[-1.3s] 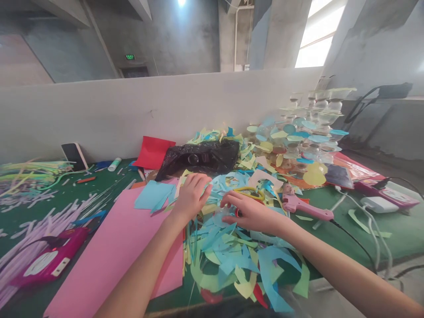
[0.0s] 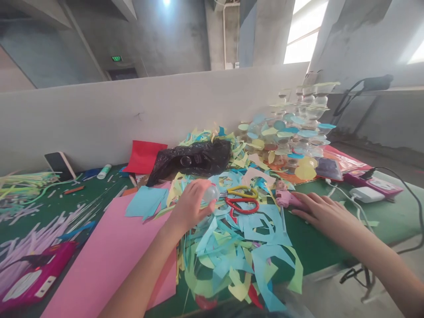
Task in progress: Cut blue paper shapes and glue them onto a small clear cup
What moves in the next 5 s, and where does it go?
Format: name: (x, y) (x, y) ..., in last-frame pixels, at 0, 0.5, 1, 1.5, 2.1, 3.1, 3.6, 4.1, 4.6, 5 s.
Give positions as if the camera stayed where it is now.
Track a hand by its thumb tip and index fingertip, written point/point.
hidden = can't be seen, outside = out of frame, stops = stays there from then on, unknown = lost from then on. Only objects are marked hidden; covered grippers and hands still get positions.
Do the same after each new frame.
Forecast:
small clear plastic cup: (210, 194) (210, 195) (219, 203) (222, 208) (223, 209) (222, 207) stops
pink hot glue gun: (291, 200) (292, 197) (294, 193) (278, 211) stops
left hand: (213, 201)/(213, 187) (212, 201)/(213, 186) (227, 213)/(221, 195) (232, 218)/(226, 199) (234, 221)/(228, 200) (232, 218)/(226, 199) stops

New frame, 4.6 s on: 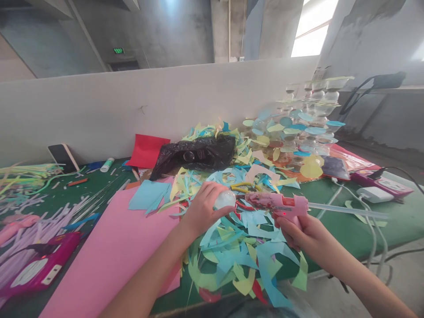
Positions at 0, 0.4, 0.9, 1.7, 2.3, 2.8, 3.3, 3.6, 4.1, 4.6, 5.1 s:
small clear plastic cup: (225, 201) (225, 201) (225, 201) (227, 202) (227, 204) (227, 203) (219, 195) (214, 192) (205, 185) (180, 175) (184, 175)
pink hot glue gun: (282, 206) (283, 207) (279, 207) (287, 205) (279, 206) (278, 206) (305, 186) (292, 200) (297, 204) stops
left hand: (235, 210)/(230, 192) (236, 211)/(229, 193) (236, 212)/(230, 194) (238, 214)/(230, 195) (238, 215)/(232, 195) (238, 214)/(231, 195) (229, 204)/(222, 189) (223, 200)/(217, 185) (212, 188)/(206, 179) (180, 172)/(179, 170) (186, 173)/(184, 170)
right hand: (274, 218)/(285, 236) (275, 220)/(290, 242) (273, 221)/(284, 241) (278, 218)/(283, 232) (272, 221)/(289, 239) (271, 220)/(282, 236) (304, 197)/(306, 195) (298, 206)/(303, 204) (236, 166)/(233, 169) (195, 159)/(190, 160) (194, 156)/(189, 156)

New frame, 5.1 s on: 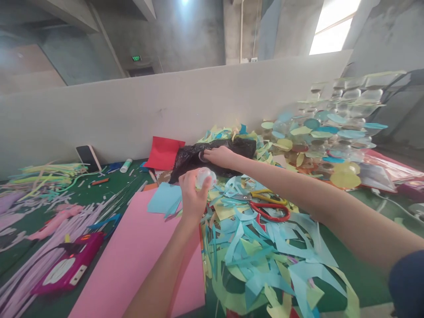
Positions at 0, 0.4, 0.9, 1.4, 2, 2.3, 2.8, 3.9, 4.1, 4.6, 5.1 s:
small clear plastic cup: (205, 179) (210, 181) (222, 188) (226, 190) (227, 191) (227, 191) (227, 193) (232, 192) stops
small clear plastic cup: (203, 156) (215, 154) (240, 163) (240, 173) (238, 179) (237, 179) (237, 180) (248, 189) stops
left hand: (209, 177)/(205, 174) (216, 180)/(210, 175) (231, 190)/(222, 182) (234, 191)/(225, 187) (236, 193)/(226, 190) (236, 195)/(225, 192) (237, 194)/(225, 193) (243, 198)/(231, 184) (242, 197)/(230, 186) (237, 195)/(231, 188) (234, 193)/(231, 190)
right hand: (212, 158)/(206, 158) (222, 157)/(220, 160) (244, 165)/(242, 168) (244, 176)/(244, 184) (242, 180)/(242, 189) (241, 182)/(241, 190) (240, 184)/(241, 192) (250, 175)/(242, 180) (248, 177)/(243, 181) (250, 179)/(246, 185) (249, 181)/(246, 187)

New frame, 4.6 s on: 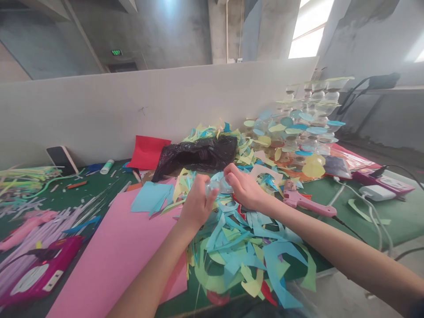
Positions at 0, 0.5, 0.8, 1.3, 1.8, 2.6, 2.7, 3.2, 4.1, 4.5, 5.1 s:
small clear plastic cup: (213, 186) (213, 188) (214, 188) (213, 188) (214, 188) (212, 191) (212, 191) (214, 192) (215, 193) (216, 191) (222, 192)
left hand: (216, 188)/(212, 183) (213, 187)/(212, 185) (213, 188)/(212, 184) (205, 183)/(209, 184) (205, 183)/(209, 183) (196, 180)/(207, 184) (196, 180)/(206, 184) (199, 182)/(208, 188) (200, 184)/(208, 189) (200, 183)/(209, 188) (150, 163)/(153, 165)
right hand: (228, 173)/(226, 180) (227, 175)/(226, 181) (227, 175)/(225, 181) (222, 177)/(223, 180) (225, 176)/(224, 182) (223, 178)/(222, 185) (223, 179)/(222, 185) (224, 181)/(224, 187) (224, 180)/(223, 186) (224, 179)/(222, 185) (222, 176)/(217, 168)

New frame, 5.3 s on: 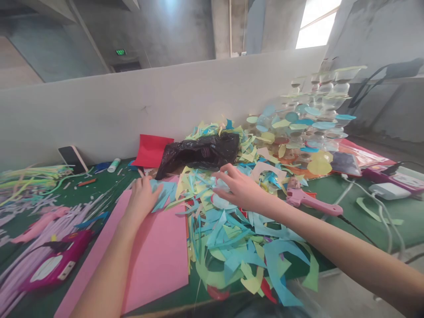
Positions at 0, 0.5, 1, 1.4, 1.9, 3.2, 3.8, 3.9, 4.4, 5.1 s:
small clear plastic cup: (219, 200) (229, 204) stops
small clear plastic cup: (221, 185) (228, 193) stops
left hand: (161, 184)/(154, 179) (155, 187)/(146, 176) (147, 185)/(146, 180) (143, 181)/(144, 180) stops
right hand: (214, 189)/(212, 177) (216, 187)/(213, 175) (212, 196)/(212, 179) (221, 183)/(217, 176) (218, 187)/(213, 189) (223, 181)/(217, 190) stops

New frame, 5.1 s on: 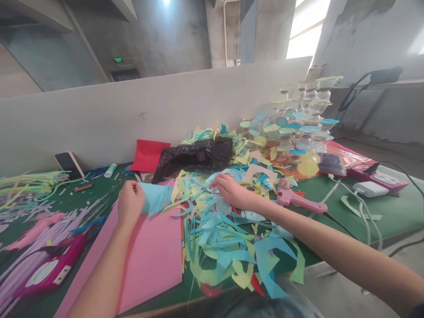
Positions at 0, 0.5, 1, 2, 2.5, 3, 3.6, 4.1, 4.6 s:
light blue paper square: (152, 197) (139, 192) (132, 181) (207, 172) (215, 175) stops
left hand: (139, 186)/(139, 185) (125, 182)/(124, 181) (109, 180)/(104, 180) unknown
right hand: (219, 184)/(212, 193) (217, 183)/(211, 192) (226, 167)/(217, 169) (218, 182)/(214, 183) (220, 173)/(224, 175) (222, 170)/(220, 169) (222, 168)/(222, 174) stops

